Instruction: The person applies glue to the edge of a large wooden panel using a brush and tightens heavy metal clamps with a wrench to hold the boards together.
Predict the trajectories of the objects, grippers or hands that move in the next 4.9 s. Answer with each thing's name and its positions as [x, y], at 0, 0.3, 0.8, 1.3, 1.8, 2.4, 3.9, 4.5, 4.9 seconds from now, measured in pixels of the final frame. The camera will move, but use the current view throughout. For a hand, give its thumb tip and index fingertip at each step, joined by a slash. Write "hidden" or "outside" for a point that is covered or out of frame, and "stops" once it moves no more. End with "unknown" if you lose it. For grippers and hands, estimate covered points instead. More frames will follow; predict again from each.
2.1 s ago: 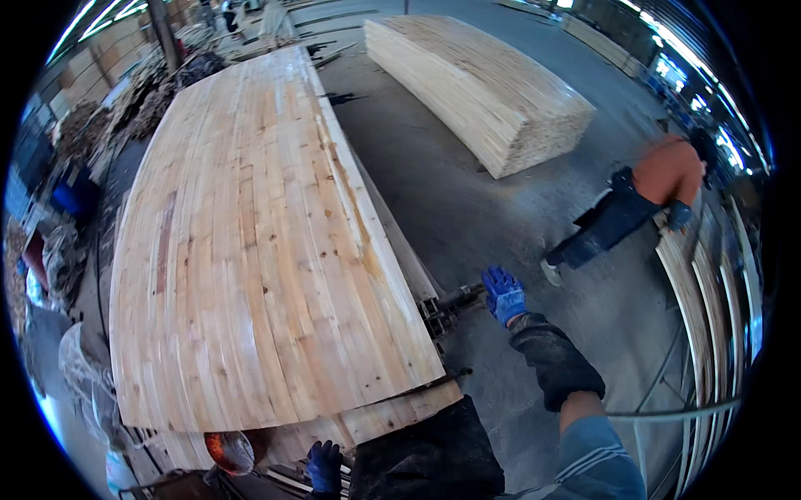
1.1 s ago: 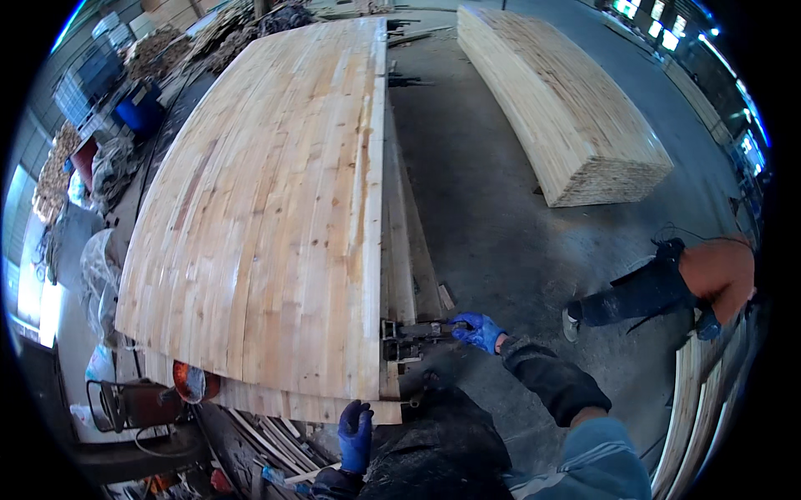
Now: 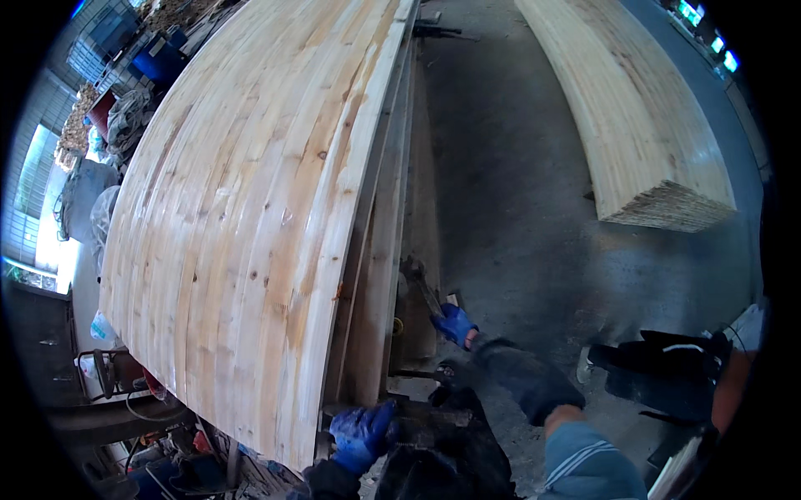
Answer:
steel adjustable wrench: [424, 290] [500, 423] [436, 476] [428, 471] [427, 439] [466, 401] [476, 386] [453, 474] [462, 377]
metal screw bar clamp: [390, 419] [409, 386] [410, 379] [410, 379] [400, 384] [404, 391] [418, 381] [428, 373] [424, 383]
left hand: [396, 423]/[393, 407] [398, 412]/[395, 395] [397, 420]/[399, 406] [398, 421]/[399, 406] [401, 426]/[399, 406] [403, 432]/[403, 412] [408, 419]/[411, 406] [412, 416]/[410, 406] [406, 417]/[403, 412]
right hand: [432, 318]/[437, 315] [484, 448]/[475, 438] [434, 485]/[409, 486] [419, 477]/[405, 468] [419, 434]/[427, 420] [490, 384]/[495, 387] [507, 382]/[503, 371] outside/[466, 483] [499, 320]/[497, 299]

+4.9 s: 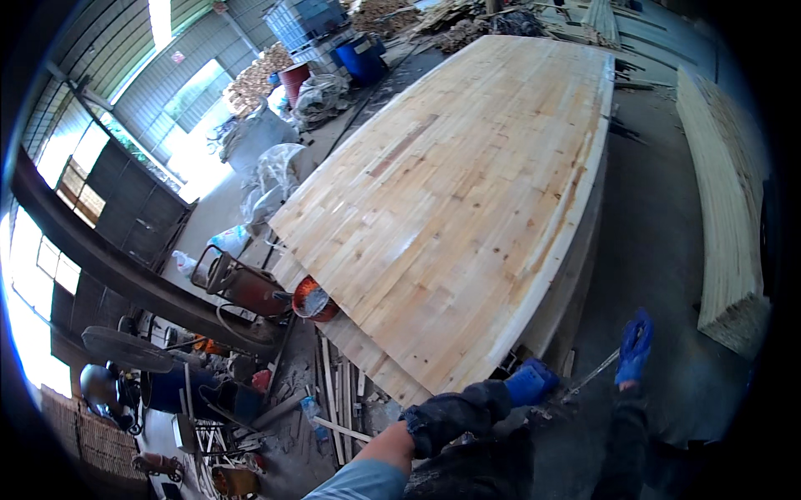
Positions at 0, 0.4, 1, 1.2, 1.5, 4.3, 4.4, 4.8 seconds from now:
steel adjustable wrench: [597, 371] [590, 406] [566, 431] [575, 428] hidden hidden hidden hidden
left hand: [550, 390]/[550, 384] [552, 394]/[557, 383] [558, 394]/[558, 382] [559, 390]/[565, 365] [372, 300]/[369, 293] [288, 241]/[284, 241] [304, 233]/[300, 228] [328, 255]/[314, 248]
right hand: [636, 331]/[637, 320] [616, 396]/[614, 386] [550, 458]/[553, 454] [561, 455]/[560, 461] [556, 455]/[553, 457] unknown

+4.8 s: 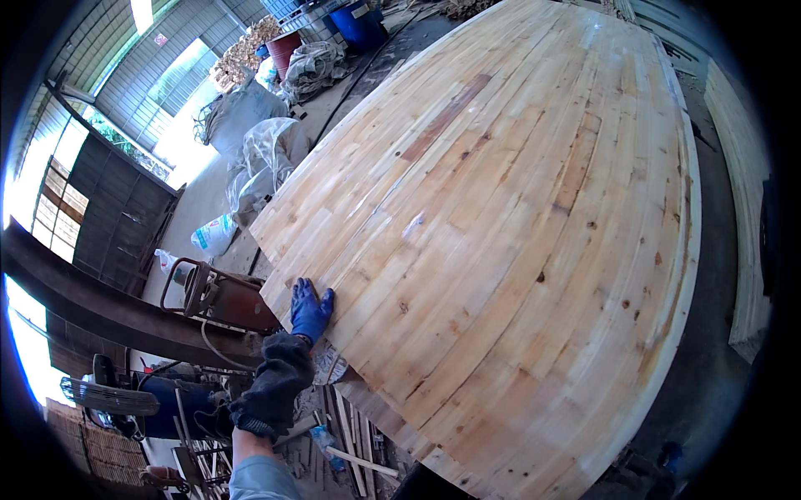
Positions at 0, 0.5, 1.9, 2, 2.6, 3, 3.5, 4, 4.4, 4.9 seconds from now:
steel adjustable wrench: hidden hidden [693, 455] [693, 442] [690, 430] [688, 424] hidden hidden [685, 447] [702, 427]
left hand: [326, 292]/[303, 280] [323, 285]/[304, 271] [328, 287]/[303, 276] [327, 292]/[302, 281] [329, 292]/[305, 281] [300, 300]/[279, 291] [337, 320]/[314, 305] [338, 324]/[316, 308] [332, 327]/[312, 310] [346, 324]/[323, 308]
right hand: [677, 439]/[678, 432] [669, 451]/[666, 444] unknown

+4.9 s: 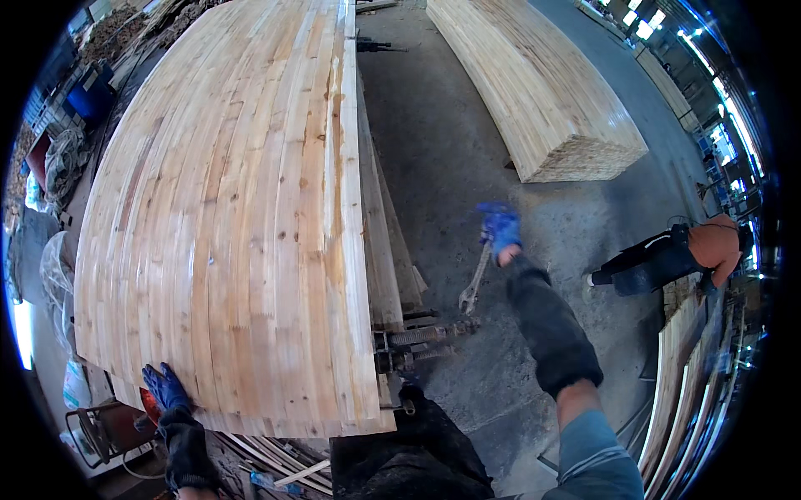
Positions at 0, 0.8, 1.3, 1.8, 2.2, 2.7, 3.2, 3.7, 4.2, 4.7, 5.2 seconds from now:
steel adjustable wrench: [481, 269] [488, 326] [473, 298] [488, 289] [495, 286] hidden hidden hidden [253, 389] [160, 411] [231, 407]
left hand: [164, 366]/[147, 366] [161, 368]/[145, 368] [162, 375]/[145, 374] [159, 389]/[141, 384] [169, 374]/[147, 376] unknown
right hand: [487, 212]/[479, 214] [516, 310]/[507, 300] [493, 240]/[484, 241] [454, 230]/[443, 232] [482, 224]/[472, 230] [483, 227]/[475, 232] [469, 243]/[461, 247] [531, 196]/[522, 202] [201, 330]/[216, 331] [136, 387]/[143, 373] [233, 396]/[240, 388]

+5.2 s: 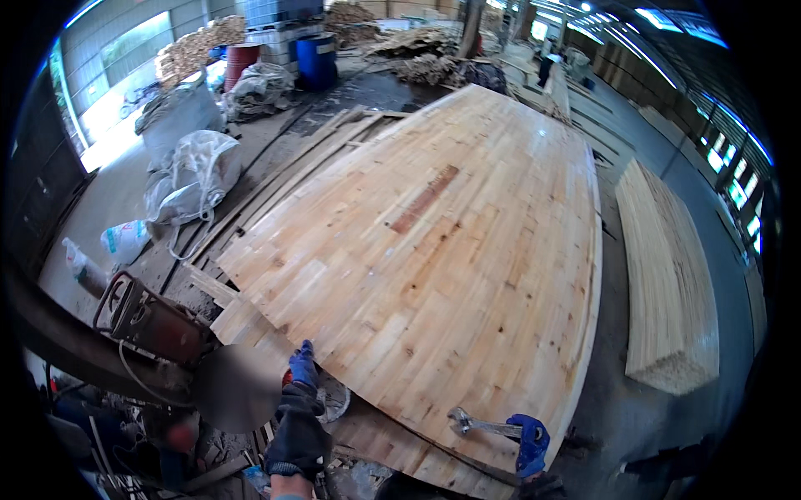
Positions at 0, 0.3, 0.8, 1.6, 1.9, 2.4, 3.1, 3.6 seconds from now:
steel adjustable wrench: [492, 427] [504, 438] [521, 449] [502, 442] [472, 324] [423, 235] [413, 228] [427, 277]
left hand: [295, 343]/[298, 346] [301, 336]/[309, 340] [347, 314]/[318, 293] unknown
right hand: [520, 419]/[511, 417] [536, 439]/[528, 434] [547, 447]/[539, 445] [539, 468]/[538, 473] [480, 341]/[482, 339] [431, 253]/[437, 252] [423, 245]/[430, 244] [430, 291]/[428, 293]

